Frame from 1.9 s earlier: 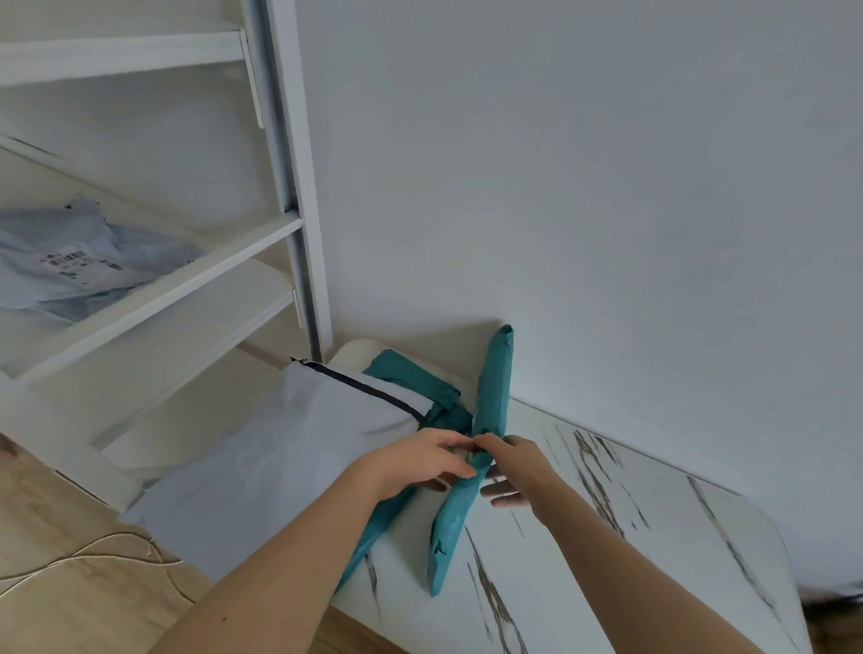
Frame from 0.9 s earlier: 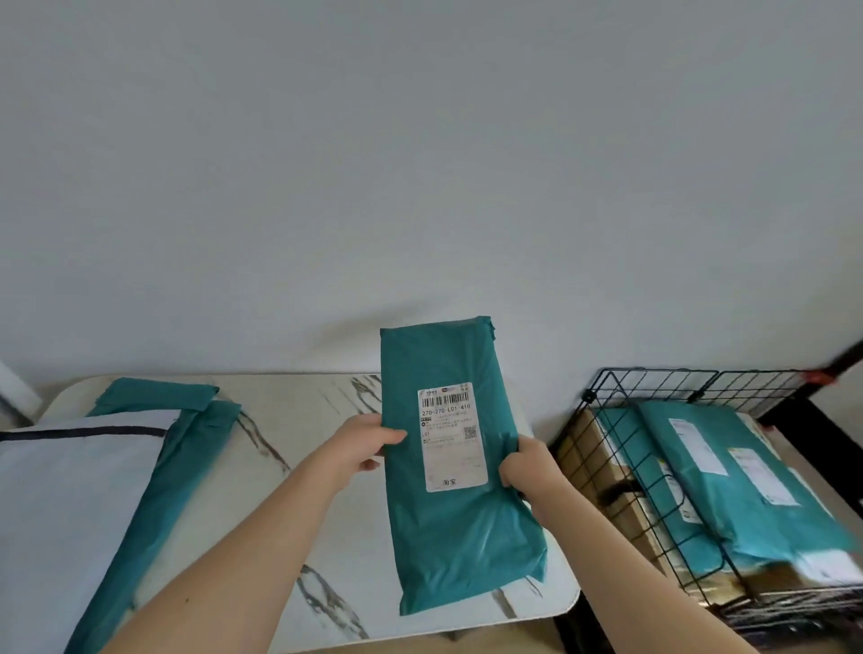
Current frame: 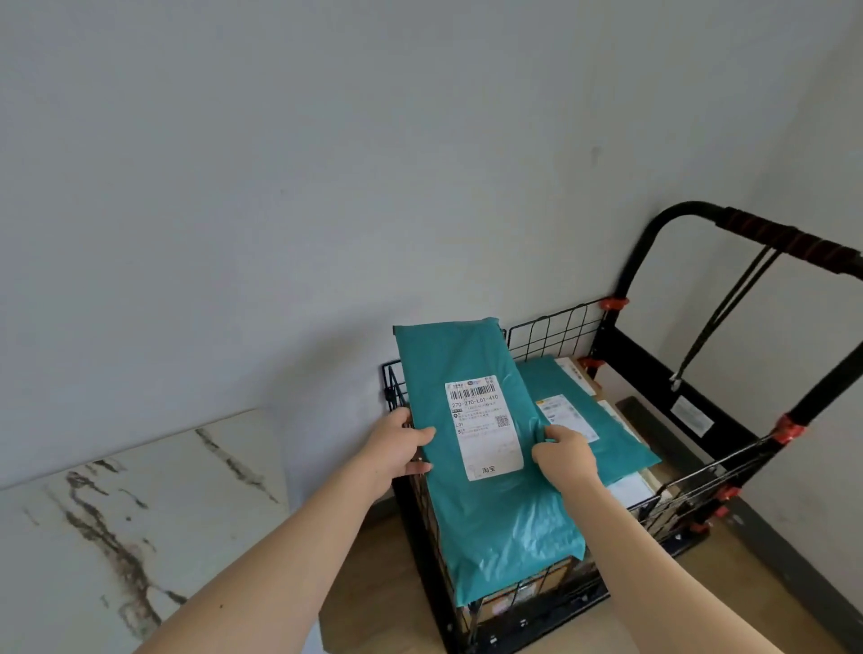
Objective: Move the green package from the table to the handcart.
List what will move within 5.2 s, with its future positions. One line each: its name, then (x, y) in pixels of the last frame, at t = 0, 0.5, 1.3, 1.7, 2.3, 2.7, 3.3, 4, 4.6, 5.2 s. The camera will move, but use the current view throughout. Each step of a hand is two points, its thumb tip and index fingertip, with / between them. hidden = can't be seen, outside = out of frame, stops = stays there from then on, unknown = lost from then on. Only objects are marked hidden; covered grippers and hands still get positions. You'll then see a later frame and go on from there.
teal mailer package: (485, 456) (554, 440) (564, 445) (562, 447) (563, 444) (567, 421) stops
left hand: (436, 427)/(433, 414) (510, 399)/(510, 390) (498, 418)/(463, 408) (499, 429)/(467, 433) (488, 422)/(462, 404) (463, 430)/(451, 415) (194, 616)/(198, 572) outside outside outside
right hand: (546, 455)/(531, 433) (602, 421)/(590, 411) (569, 414)/(562, 379) (561, 427)/(547, 389) (570, 419)/(548, 392) (552, 423)/(539, 402) (307, 542)/(299, 518) outside outside outside

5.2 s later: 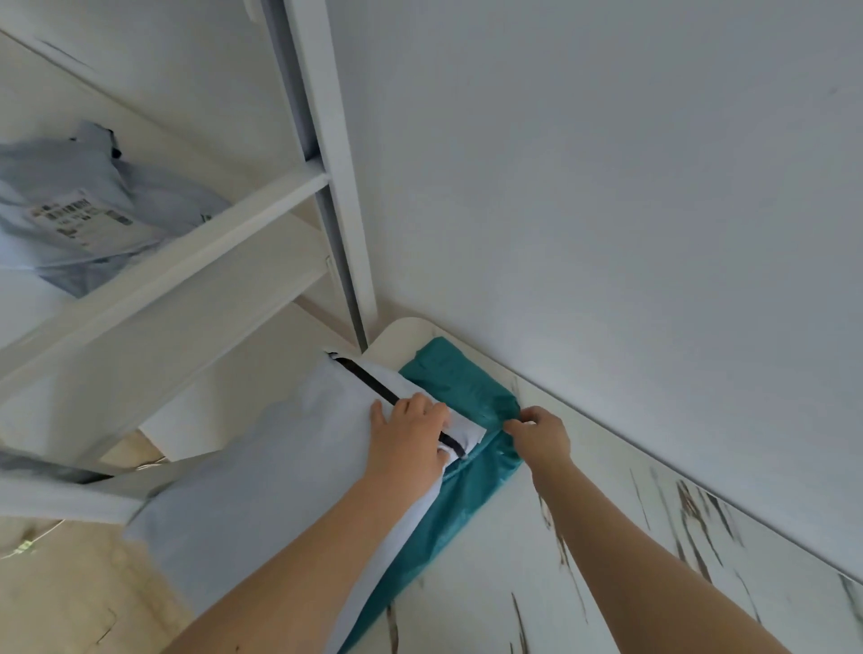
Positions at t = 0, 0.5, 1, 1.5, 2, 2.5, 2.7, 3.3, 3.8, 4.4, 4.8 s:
teal mailer package: (456, 384) (514, 504) (633, 550) (668, 569) (624, 572) (597, 609) (609, 621) (618, 626) outside outside outside
teal mailer package: (442, 519) (543, 572) (671, 634) outside outside outside outside outside outside hidden hidden
white mailer package: (297, 492) (355, 502) (385, 493) stops
left hand: (442, 438)/(443, 414) (530, 425)/(522, 408) (679, 539)/(676, 528) (700, 516)/(724, 522) (674, 540)/(660, 486) (619, 597)/(612, 511) (618, 586)/(623, 540) (641, 588)/(656, 604) outside unknown
right hand: (509, 425)/(509, 421) (661, 480)/(662, 490) (853, 545)/(857, 545) outside/(845, 598) outside outside outside outside outside unknown

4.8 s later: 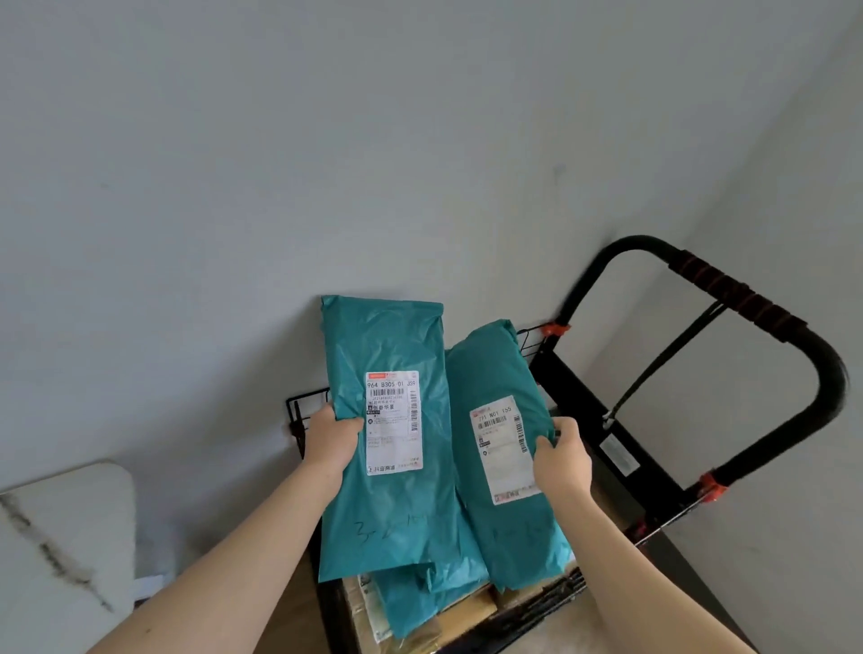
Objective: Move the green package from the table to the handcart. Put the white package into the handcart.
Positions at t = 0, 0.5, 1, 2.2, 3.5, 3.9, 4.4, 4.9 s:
teal mailer package: (387, 438) (449, 452) (458, 449) (449, 472) hidden hidden hidden hidden
teal mailer package: (506, 452) (519, 447) (518, 446) (519, 439) hidden hidden hidden hidden
left hand: (359, 421)/(370, 414) (411, 451)/(416, 438) (443, 497)/(428, 414) (435, 471)/(402, 434) unknown
right hand: (548, 436)/(545, 425) (544, 437)/(534, 430) (493, 472)/(476, 416) (466, 459)/(455, 420) outside outside outside outside

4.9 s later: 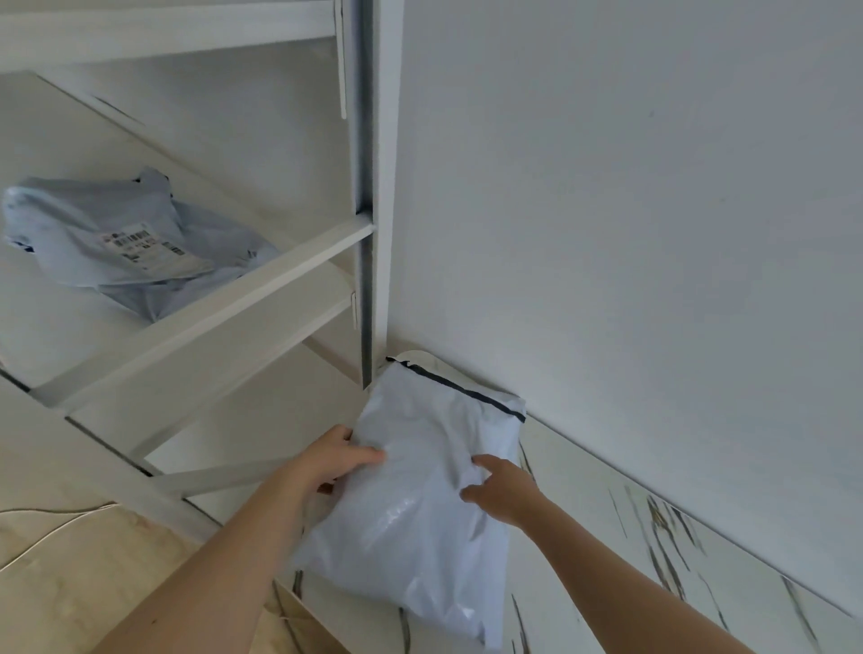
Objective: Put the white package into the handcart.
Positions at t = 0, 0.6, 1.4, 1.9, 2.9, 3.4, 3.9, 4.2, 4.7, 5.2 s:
white mailer package: (421, 496) (533, 486) (587, 557) (565, 589) outside outside outside outside outside outside
left hand: (388, 454)/(369, 444) (513, 427)/(530, 437) (543, 485)/(513, 436) (541, 492)/(509, 498) outside outside outside outside outside outside
right hand: (460, 488)/(470, 453) (583, 449)/(566, 462) (750, 600)/(719, 579) (699, 650)/outside unknown

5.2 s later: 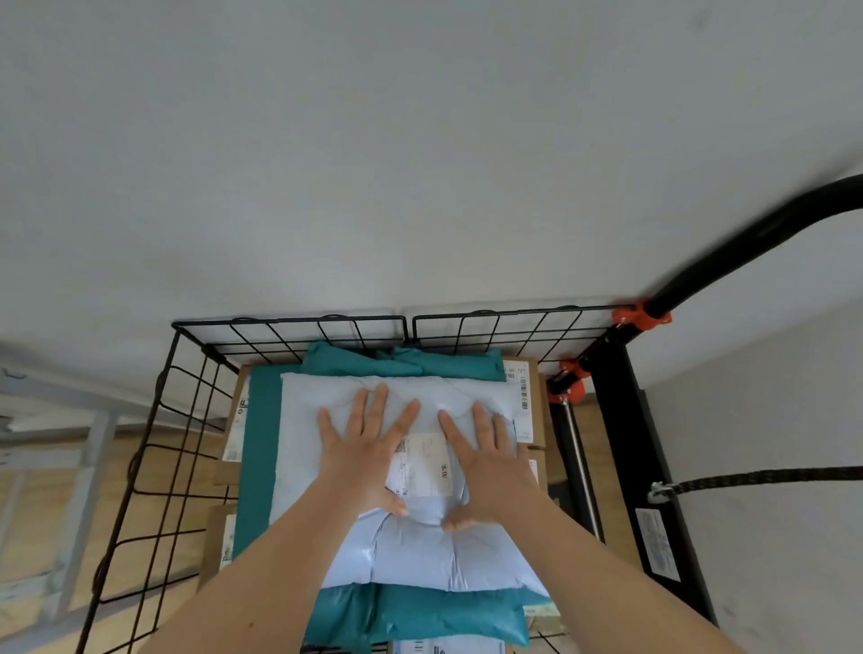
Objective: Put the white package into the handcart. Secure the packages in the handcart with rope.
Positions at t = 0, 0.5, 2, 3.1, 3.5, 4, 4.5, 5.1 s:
white mailer package: (411, 483) (396, 482) (417, 463) stops
dark bungee rope with hooks: (769, 476) (769, 476) outside (439, 88) (312, 264) (364, 173) (396, 176) (413, 281)
left hand: (406, 503)/(412, 395) (478, 452)/(472, 383) outside (234, 202)/(280, 245) (187, 226)/(232, 281) (226, 124)/(261, 191) (298, 137)/(352, 144) (313, 360)/(335, 375)
right hand: (443, 519)/(444, 407) (512, 472)/(510, 420) outside (553, 246)/(527, 232) (453, 377)/(442, 350) (372, 380)/(396, 428) (324, 388)/(345, 366) (383, 319)/(437, 408)

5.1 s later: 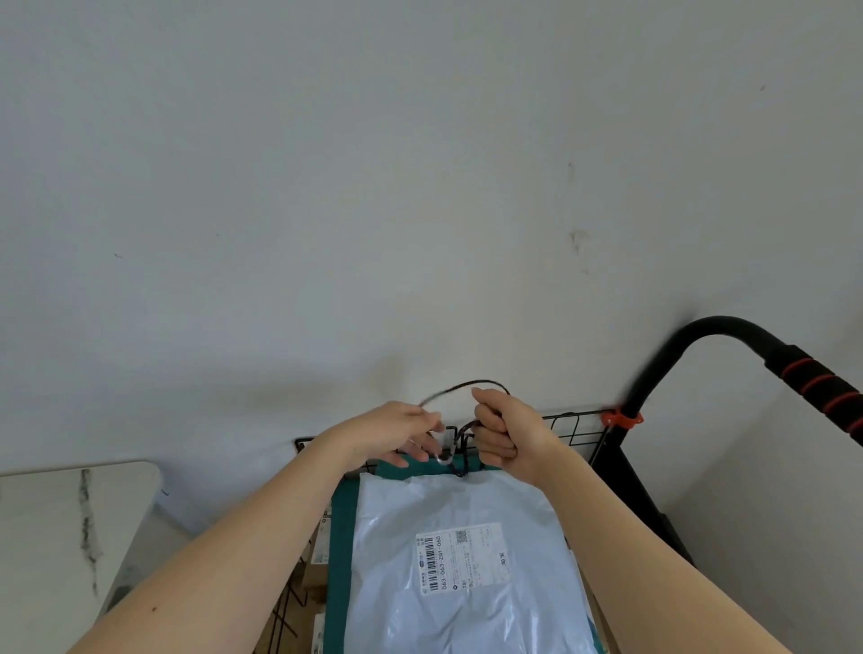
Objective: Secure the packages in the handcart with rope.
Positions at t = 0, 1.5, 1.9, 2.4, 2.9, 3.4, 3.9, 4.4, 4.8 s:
dark bungee rope with hooks: (479, 382) (546, 437) (518, 443) (487, 441) (487, 444) (487, 446) (489, 446) (493, 451) (487, 457)
left hand: (443, 414)/(446, 430) (466, 460)/(454, 466) (415, 460)/(408, 443) (413, 489)/(411, 453) (408, 487)/(412, 468) (410, 498)/(416, 469) (425, 455)/(425, 465) (425, 461)/(421, 464) (417, 467)/(417, 468)
right hand: (472, 394)/(507, 425) (466, 453)/(473, 452) (444, 447)/(451, 445) (437, 447)/(438, 445) (433, 443)/(433, 442) (437, 444)/(440, 453) (438, 444)/(440, 456) (436, 444)/(438, 454) (429, 443)/(428, 453)

